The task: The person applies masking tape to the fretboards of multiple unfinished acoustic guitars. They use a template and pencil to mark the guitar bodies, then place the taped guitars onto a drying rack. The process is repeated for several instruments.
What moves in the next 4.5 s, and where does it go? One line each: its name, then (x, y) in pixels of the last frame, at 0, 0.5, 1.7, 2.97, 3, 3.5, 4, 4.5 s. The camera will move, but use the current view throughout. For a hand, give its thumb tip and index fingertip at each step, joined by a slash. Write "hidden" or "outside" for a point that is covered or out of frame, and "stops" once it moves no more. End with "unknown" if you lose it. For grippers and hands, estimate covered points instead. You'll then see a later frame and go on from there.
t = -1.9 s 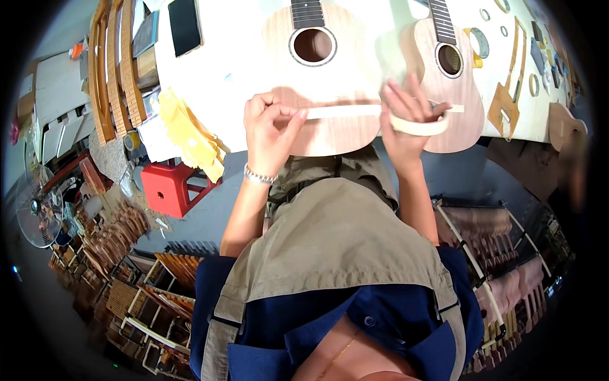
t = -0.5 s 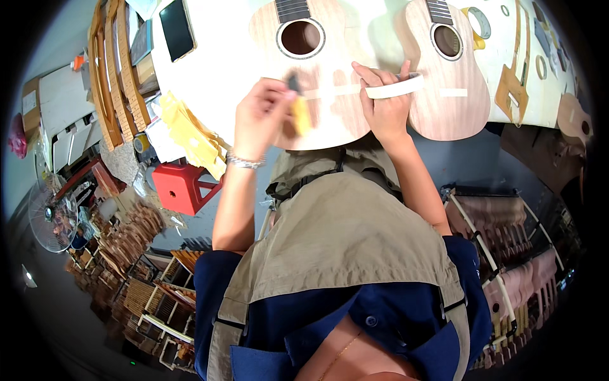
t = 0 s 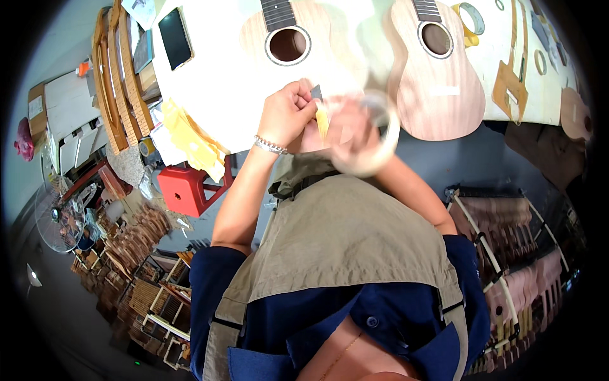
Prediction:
unfinished wooden guitar: (288, 50) (288, 50) (228, 110) (228, 102) stops
cream masking tape roll: (366, 133) (504, 38) (505, 43) stops
yellow masking tape roll: (468, 19) (468, 19) (464, 15) (460, 116) (460, 116) (456, 119) (447, 122) (434, 105)
yellow-handled blade: (321, 111) (230, 40) (230, 40) (230, 40) (230, 40) (230, 40) (230, 40) (231, 28)
left hand: (318, 102)/(310, 102) (224, 26)/(212, 26) (282, 110)/(318, 101) (234, 98)/(233, 94) (234, 98)/(229, 91) (236, 98)/(206, 84) (280, 120)/(258, 84) (238, 42)/(219, 40)
right hand: (336, 112)/(326, 97) (494, 32)/(501, 23) (427, 8)/(442, 0) (442, 107)/(471, 97) (441, 108)/(471, 97) (437, 109)/(468, 99) (428, 109)/(465, 101) (412, 90)/(435, 77)

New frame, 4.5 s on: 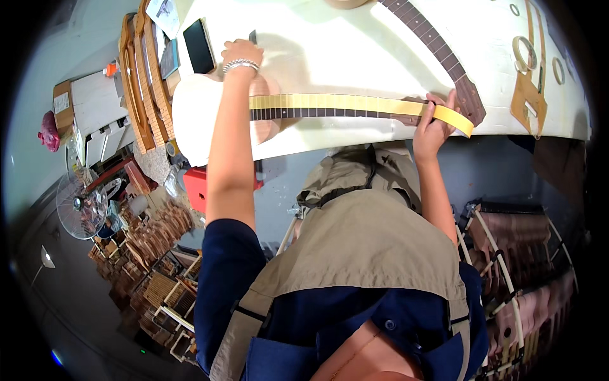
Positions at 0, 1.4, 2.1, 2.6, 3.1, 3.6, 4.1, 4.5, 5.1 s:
yellow masking tape roll: (452, 119) (439, 126) (461, 112) (454, 110) (449, 110) (443, 108) (441, 109) (418, 171) (478, 121)
yellow-handled blade: (252, 40) (349, 125) (353, 122) (353, 122) (353, 122) (355, 120) (378, 118) (377, 115) (357, 62)
left hand: (260, 53)/(242, 51) (355, 133)/(353, 114) (252, 104)/(246, 100) (251, 108)/(244, 99) (284, 132)/(254, 100) (358, 134)/(359, 120) (383, 113)/(373, 92) (378, 112)/(370, 93) (446, 95)/(442, 91)
right hand: (429, 104)/(451, 90) (419, 124)/(450, 91) (428, 101)/(473, 82) (429, 103)/(471, 87) (422, 100)/(468, 88) (412, 99)/(445, 80) (410, 99)/(435, 78) (379, 157)/(376, 147) (471, 113)/(492, 101)

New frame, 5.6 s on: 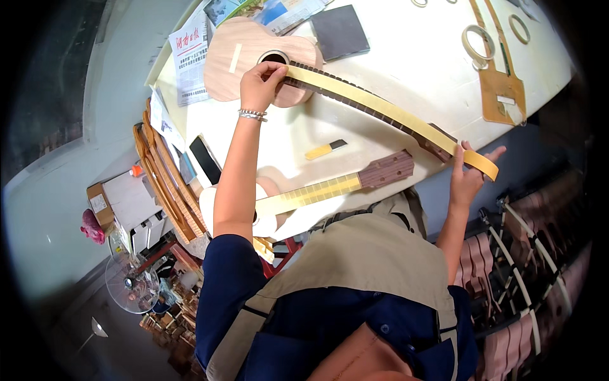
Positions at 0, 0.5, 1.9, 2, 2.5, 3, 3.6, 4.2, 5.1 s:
yellow masking tape roll: (481, 165) (478, 165) (466, 165) (467, 165) (447, 215) (450, 166) (468, 161) (466, 157) (458, 156)
yellow-handled blade: (325, 149) (325, 149) (399, 136) (400, 134) (399, 131) (383, 135) (362, 140) (362, 140) (388, 135)
left hand: (285, 68)/(284, 69) (290, 68)/(266, 53) (397, 138)/(399, 118) (401, 138)/(404, 113) (402, 133)/(405, 108) (401, 160)/(394, 125) (290, 70)/(286, 64) (288, 69)/(285, 56) (385, 154)/(396, 142)
right hand: (460, 150)/(476, 140) (463, 152)/(496, 154) (454, 147)/(457, 138) (454, 147)/(458, 138) (410, 196)/(415, 195) (438, 163)/(469, 143) (449, 145)/(488, 141) (447, 143)/(488, 144) (438, 135)/(472, 133)

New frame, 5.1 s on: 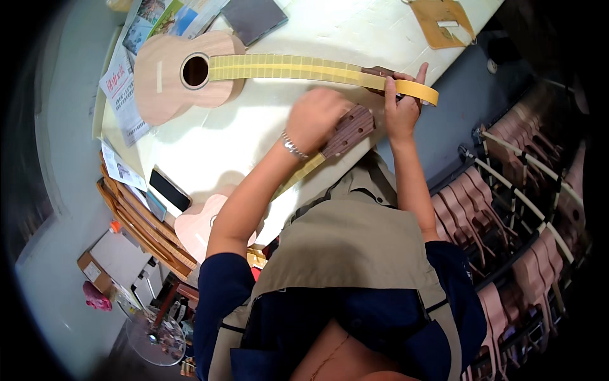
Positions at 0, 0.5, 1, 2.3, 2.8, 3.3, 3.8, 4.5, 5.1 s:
unfinished wooden guitar: (209, 224) (209, 224) (209, 224) (268, 329) (260, 236) (288, 141) (504, 299) (514, 303) (513, 302)
unfinished wooden guitar: (208, 69) (208, 69) (208, 69) (144, 109) (224, 185) (242, 182) (521, 262) (528, 288) (526, 292)
yellow masking tape roll: (417, 92) (414, 94) (407, 102) (361, 7) stops
yellow-handled blade: (334, 96) (348, 88) (348, 88) hidden (337, 107) stops
left hand: (339, 118)/(345, 101) (350, 88)/(343, 66) (350, 87)/(345, 66) (74, 82)/(53, 68) (113, 219)/(57, 191) (169, 287)/(100, 173) (464, 275)/(499, 241) (505, 212)/(516, 194) (501, 195)/(506, 180)
right hand: (387, 79)/(423, 65) (384, 81)/(415, 64) (365, 97)/(375, 74) unknown

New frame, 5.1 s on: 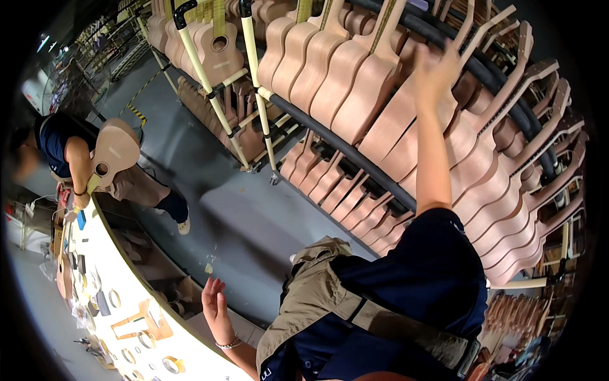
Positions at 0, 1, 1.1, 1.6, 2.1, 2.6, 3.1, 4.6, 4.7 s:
unfinished guitar with brown fretboard: (402, 114) (208, 353) outside outside outside stops
unfinished guitar with dark fretboard: (414, 143) (222, 341) (219, 367) (178, 377) (196, 359) (229, 375) outside outside outside
brown slotted template: (147, 321) (147, 321) (147, 321) (147, 321) (147, 321) (147, 321) (147, 321) (224, 376) (224, 376)
green pencil: hidden hidden hidden hidden (139, 326) (139, 326) (143, 319) outside outside
left hand: (221, 293)/(211, 278) (253, 358)/(220, 367) (246, 377)/outside outside outside outside outside (240, 356)/(239, 380) (239, 356)/(239, 380)
right hand: (422, 45)/(448, 45) (175, 366)/(154, 338) outside/(158, 372) outside outside outside/(185, 380) (148, 313)/(145, 312) (216, 375)/outside (217, 375)/(214, 380)

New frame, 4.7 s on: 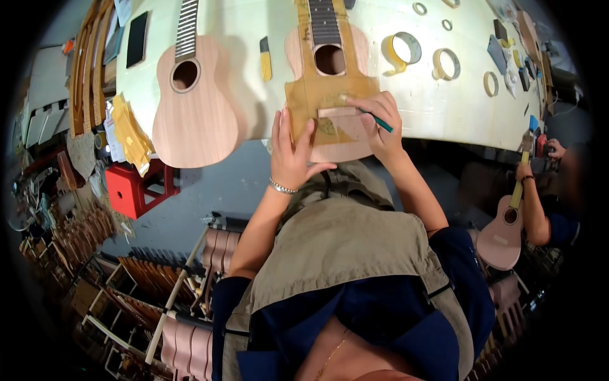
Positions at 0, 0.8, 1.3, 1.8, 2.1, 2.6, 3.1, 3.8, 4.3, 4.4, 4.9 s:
cream masking tape roll: (446, 64) (446, 64) (446, 64) (446, 64) (446, 64) (446, 64) (446, 64) (446, 64) (446, 64) (445, 61) (439, 79)
brown slotted template: (329, 91) (330, 92) (218, 83) (184, 77) (182, 104) (187, 103) (194, 101) (459, 115) (456, 100) stops
green pencil: (371, 114) (391, 89) (267, 76) (199, 72) (199, 119) (202, 118) (232, 105) (482, 145) (465, 93) (461, 83) (461, 83)
left hand: (335, 165)/(311, 120) (329, 165)/(305, 119) (191, 156)/(161, 128) (206, 167)/(168, 128) (208, 168)/(182, 130) (209, 169)/(182, 130) (207, 168)/(176, 129) (235, 144)/(195, 109) (268, 151)/(230, 122) (269, 151)/(232, 123) (345, 115)/(342, 111)
right hand: (350, 115)/(349, 104) (383, 86)/(383, 86) (264, 68)/(278, 77) (209, 90)/(200, 67) (210, 116)/(200, 98) (207, 116)/(209, 115) (230, 98)/(242, 101) (476, 133)/(477, 143) (446, 73)/(446, 70) (435, 67)/(436, 67) (420, 90)/(432, 66)

